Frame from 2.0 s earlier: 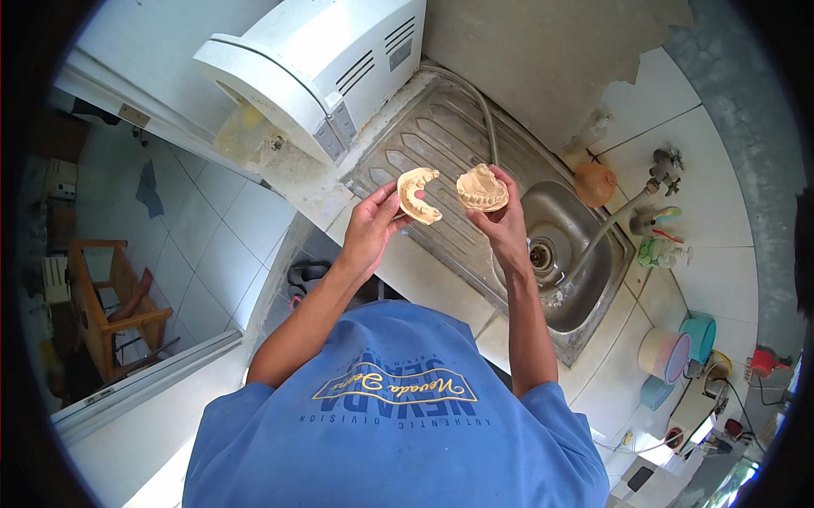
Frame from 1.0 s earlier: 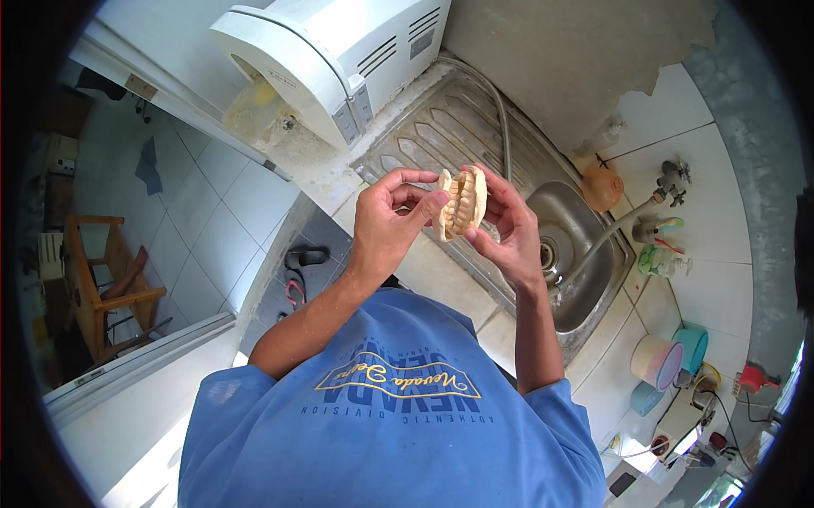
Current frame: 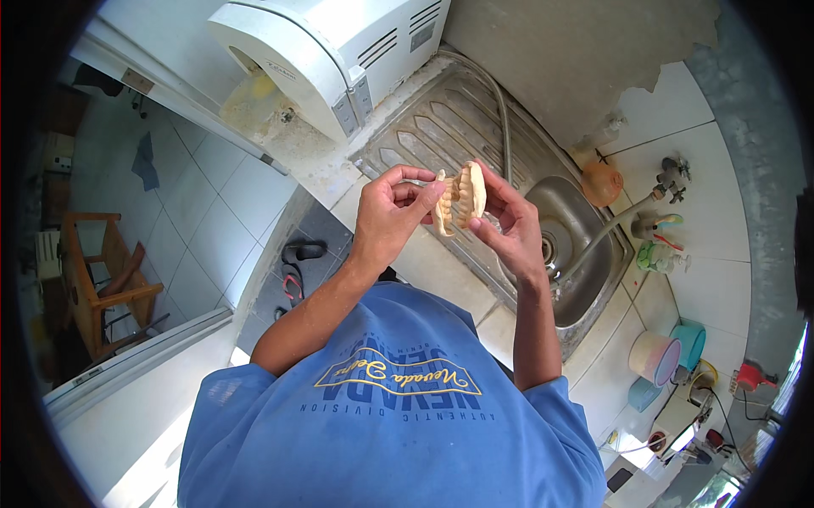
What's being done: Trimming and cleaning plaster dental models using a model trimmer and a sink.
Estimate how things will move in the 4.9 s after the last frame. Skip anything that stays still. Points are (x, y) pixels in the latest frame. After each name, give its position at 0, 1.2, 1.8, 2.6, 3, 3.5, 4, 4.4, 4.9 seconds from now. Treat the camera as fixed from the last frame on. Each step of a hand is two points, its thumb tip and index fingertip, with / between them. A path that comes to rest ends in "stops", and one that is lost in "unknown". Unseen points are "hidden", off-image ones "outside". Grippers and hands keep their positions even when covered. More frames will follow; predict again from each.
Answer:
horseshoe-shaped lower plaster dental model: (444, 206) (252, 138) (274, 101) (274, 87) (269, 100) (266, 105) (260, 103) (255, 102) (254, 106)
metal tap handle: (678, 170) (678, 170) (678, 170) (678, 170) (678, 170) (678, 170) (686, 195) (681, 182) (660, 147)
left hand: (441, 187)/(432, 181) (261, 143)/(233, 114) (259, 122)/(260, 102) (263, 102)/(266, 85) (256, 122)/(257, 105) (257, 129)/(257, 109) (252, 130)/(246, 107) (249, 130)/(239, 112) (244, 134)/(238, 112)
right hand: (462, 226)/(473, 165) (279, 132)/(284, 128) (282, 117)/(293, 111) (277, 106)/(292, 94) (272, 129)/(284, 118) (630, 198)/(633, 208) (689, 198)/(696, 207) (688, 184)/(693, 194) (690, 154)/(702, 163)

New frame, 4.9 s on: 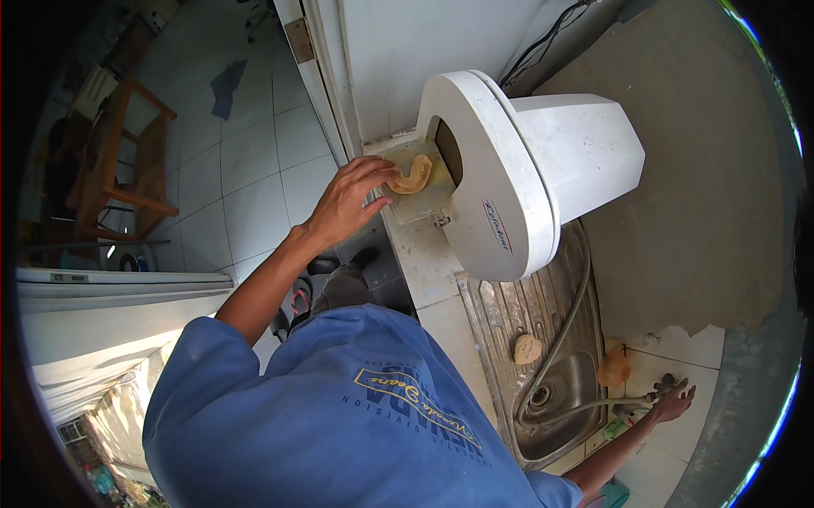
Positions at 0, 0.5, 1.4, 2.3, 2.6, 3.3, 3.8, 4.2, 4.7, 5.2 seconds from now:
horseshoe-shaped lower plaster dental model: (413, 179) (425, 179) (446, 167) (444, 166) (443, 163) (438, 175) stops
left hand: (387, 199)/(394, 173) (396, 196)/(418, 183) (426, 195)/(442, 180) (429, 188)/(444, 178) (427, 184)/(443, 178) (413, 190)/(428, 183) (420, 161)/(436, 156) (423, 164)/(441, 158) (417, 167)/(437, 160) (419, 168)/(435, 161)
right hand: (689, 380)/(693, 387) (439, 249)/(444, 239) (425, 218)/(451, 190) (421, 222)/(448, 193) (421, 219)/(446, 193) (416, 221)/(442, 199) (407, 195)/(445, 192) (412, 187)/(444, 187) stops

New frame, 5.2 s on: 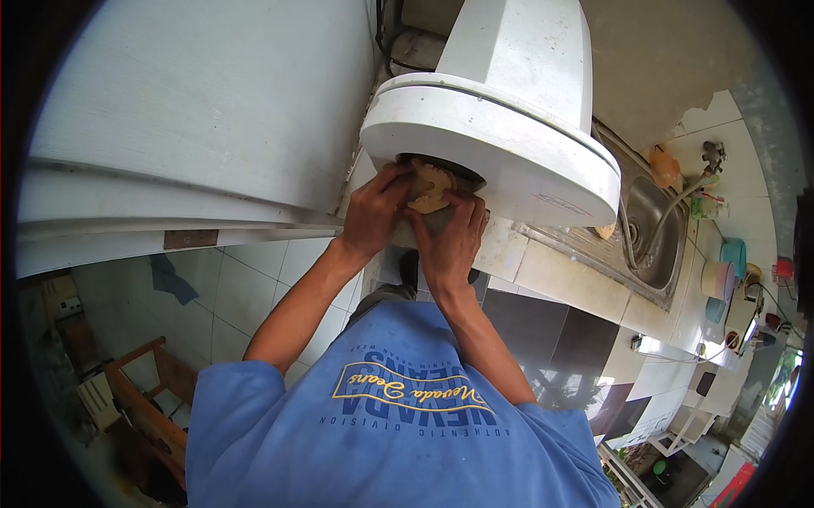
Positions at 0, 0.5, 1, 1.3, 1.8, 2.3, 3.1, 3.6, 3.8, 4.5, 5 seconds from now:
left hand: (405, 194)/(414, 177) (404, 188)/(415, 175) (405, 193)/(411, 182) (406, 191)/(410, 183) (410, 193)/(420, 173) (411, 199)/(417, 176) (416, 205)/(414, 197) (416, 210)/(415, 202) (412, 212)/(411, 205) (412, 209)/(411, 202) (418, 209)/(418, 204)
right hand: (414, 214)/(450, 194) (422, 218)/(451, 191) (432, 221)/(453, 187) (438, 221)/(458, 189) (441, 221)/(448, 207) (450, 217)/(452, 202) (457, 210)/(462, 209) (462, 204)/(465, 200) (460, 219)/(461, 205) (453, 218)/(452, 199) (456, 214)/(451, 194)

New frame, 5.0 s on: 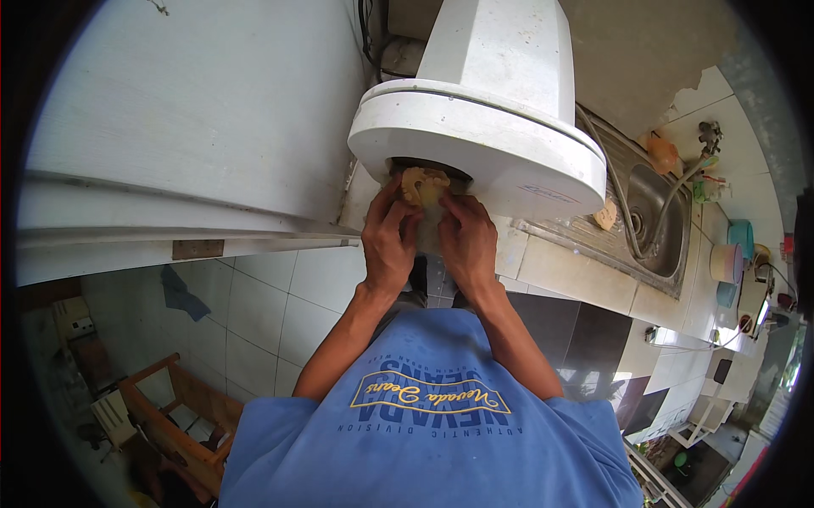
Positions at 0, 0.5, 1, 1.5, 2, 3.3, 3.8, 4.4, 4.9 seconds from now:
horseshoe-shaped lower plaster dental model: (424, 183) (416, 182) (414, 184) (412, 186) (412, 186) (404, 221) (411, 219) (417, 215) (427, 202)
left hand: (415, 213)/(414, 207) (419, 214)/(415, 206) (419, 216)/(417, 206) (421, 215)/(419, 204) (415, 214)/(415, 200) (383, 233)/(384, 219) (409, 229)/(398, 205) (429, 229)/(417, 198) (416, 188)/(417, 177)
right hand: (452, 214)/(446, 195) (447, 213)/(442, 189) (442, 213)/(441, 185) (442, 213)/(440, 182) (451, 214)/(442, 181) (442, 213)/(431, 191) (438, 210)/(436, 186) (447, 211)/(433, 196) (449, 194)/(441, 191)

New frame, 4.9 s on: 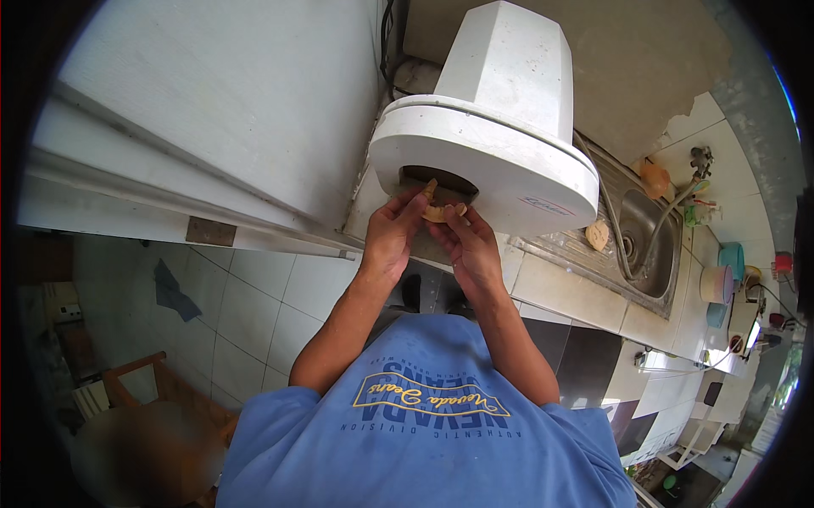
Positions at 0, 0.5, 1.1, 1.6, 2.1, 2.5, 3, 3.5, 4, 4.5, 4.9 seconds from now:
horseshoe-shaped lower plaster dental model: (438, 207) (439, 201) (438, 200) (448, 217) (557, 266) (565, 231) stops
rounded upper plaster dental model: (596, 234) (596, 234) (596, 234) (596, 234) (596, 234) (596, 234) (595, 237) (495, 267) (429, 238) (425, 208) (426, 204)
left hand: (423, 199)/(424, 190) (421, 193)/(423, 188) (420, 190)/(422, 186) (431, 210)/(435, 198) (477, 262)/(475, 244) (473, 265)/(471, 252) (505, 273)/(506, 263) (494, 273)/(487, 245) (396, 229)/(424, 217) (415, 230)/(412, 201) (425, 235)/(430, 213)
right hand: (454, 206)/(446, 204) (454, 201)/(448, 201) (455, 200)/(447, 200) (462, 230)/(458, 216) (551, 275)/(555, 260) (565, 231)/(571, 226) (582, 241)/(599, 237) (484, 289)/(503, 265) (435, 270)/(459, 233) (440, 227)/(457, 207) (441, 226)/(456, 207)

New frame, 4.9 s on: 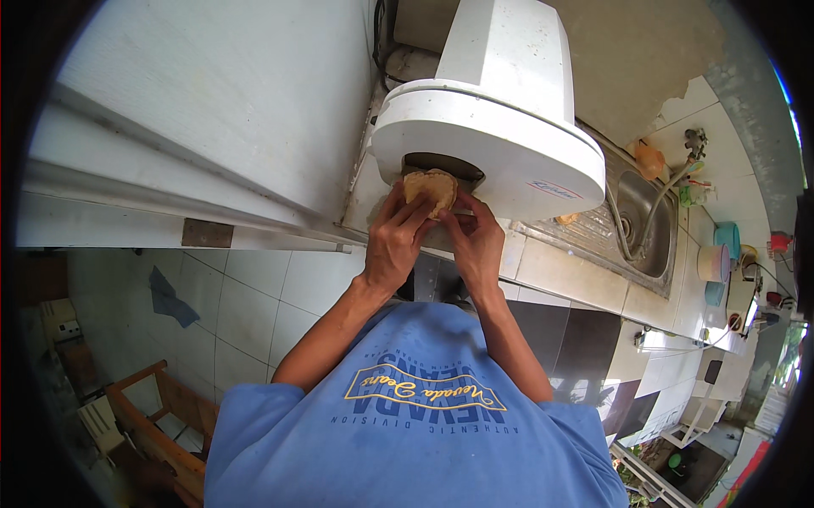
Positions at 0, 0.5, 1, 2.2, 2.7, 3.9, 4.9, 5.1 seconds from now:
left hand: (428, 223)/(432, 201) (430, 219)/(432, 197) (429, 218)/(431, 197) (427, 219)/(429, 196) (431, 218)/(431, 190) (435, 223)/(431, 209) (431, 182)/(427, 178) (430, 180)/(426, 177)
right hand: (444, 213)/(457, 194) (445, 211)/(459, 193) (444, 211)/(459, 196) (449, 201)/(458, 191) (451, 199)/(459, 187) (453, 205)/(455, 189) (444, 196)/(448, 185) (445, 195)/(448, 184)

